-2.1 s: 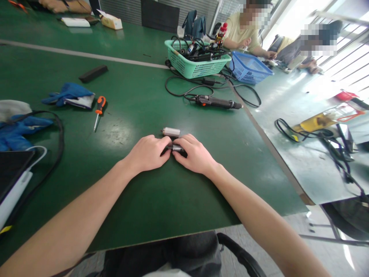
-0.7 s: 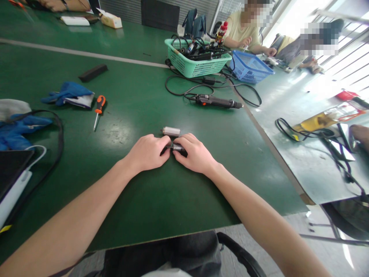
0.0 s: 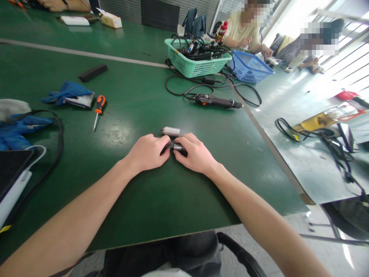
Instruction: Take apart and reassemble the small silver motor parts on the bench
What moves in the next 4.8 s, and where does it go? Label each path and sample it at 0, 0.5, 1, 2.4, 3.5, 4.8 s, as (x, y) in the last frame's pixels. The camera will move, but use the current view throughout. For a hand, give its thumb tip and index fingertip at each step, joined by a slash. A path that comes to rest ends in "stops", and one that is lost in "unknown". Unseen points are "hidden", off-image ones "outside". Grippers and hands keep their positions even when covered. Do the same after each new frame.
short silver motor: (178, 147) (178, 146) (178, 146) (176, 146) (250, 135) (250, 135)
long silver motor: (171, 131) (171, 131) (171, 131) (171, 131) (171, 131) (181, 146)
right hand: (177, 151)/(173, 146) (177, 150)/(173, 145) (177, 150)/(174, 145) (183, 151)/(175, 147) (188, 134)/(189, 117) (176, 151)/(172, 140)

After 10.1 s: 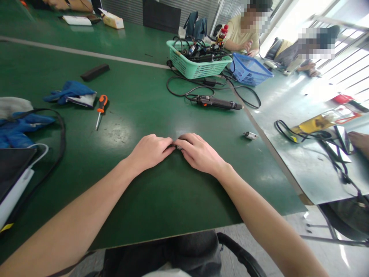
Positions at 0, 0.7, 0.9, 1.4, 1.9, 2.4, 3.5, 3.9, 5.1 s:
short silver motor: (250, 135) (250, 135) (250, 135) (250, 135) (250, 135) (248, 136) hidden hidden (165, 145)
long silver motor: (180, 146) (180, 143) (179, 143) (180, 142) (197, 131) (243, 126) (174, 133) stops
left hand: (174, 147)/(169, 148) (171, 147)/(173, 143) (172, 147)/(170, 146) (171, 147)/(172, 145) (170, 147)/(172, 147) (168, 147)/(171, 146) (165, 149)/(167, 139) (164, 149)/(166, 140) (163, 149)/(164, 143)
right hand: (184, 150)/(173, 144) (188, 149)/(175, 144) (187, 149)/(175, 144) (188, 150)/(175, 145) (204, 133)/(193, 130) (243, 126)/(238, 124) (173, 140)/(166, 132) (172, 136)/(166, 129) (176, 147)/(172, 137)

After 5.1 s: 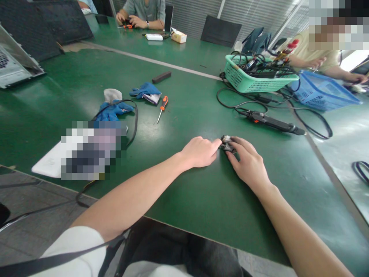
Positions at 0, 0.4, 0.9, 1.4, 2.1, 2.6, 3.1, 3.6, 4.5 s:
short silver motor: (228, 148) (228, 147) (230, 148) (229, 154) (238, 157) (240, 158) stops
left hand: (216, 151)/(217, 146) (216, 151)/(217, 146) (217, 150)/(227, 136) (217, 150)/(226, 138) (220, 157)/(220, 154) (222, 157)/(218, 155) stops
right hand: (229, 153)/(227, 142) (230, 152)/(227, 141) (231, 153)/(228, 142) (232, 160)/(228, 150) (231, 162)/(227, 154) stops

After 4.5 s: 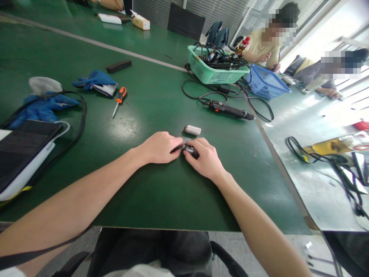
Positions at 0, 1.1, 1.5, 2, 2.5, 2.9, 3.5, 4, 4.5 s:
short silver motor: (189, 148) (189, 148) (188, 148) (213, 153) (253, 148) (255, 146) stops
long silver motor: (193, 130) (193, 130) (193, 130) (193, 130) (193, 130) (193, 130) (185, 141) (187, 145) (187, 144)
small black motor part: (178, 147) (179, 147) (179, 147) (177, 146) (177, 145) (176, 146) (175, 139) (177, 141) (177, 141)
left hand: (180, 150)/(178, 149) (181, 150)/(178, 148) (181, 150)/(179, 148) (183, 151)/(177, 147) (181, 148)/(176, 147) (178, 145)/(176, 146) (176, 143)/(179, 135) (178, 145)/(182, 138) (178, 144)/(180, 138)
right hand: (186, 151)/(184, 147) (187, 151)/(184, 147) (187, 152)/(184, 146) (213, 153)/(205, 147) (252, 149)/(247, 142) (249, 145)/(253, 132) (183, 144)/(179, 137) (186, 148)/(182, 140) (186, 148)/(182, 141)

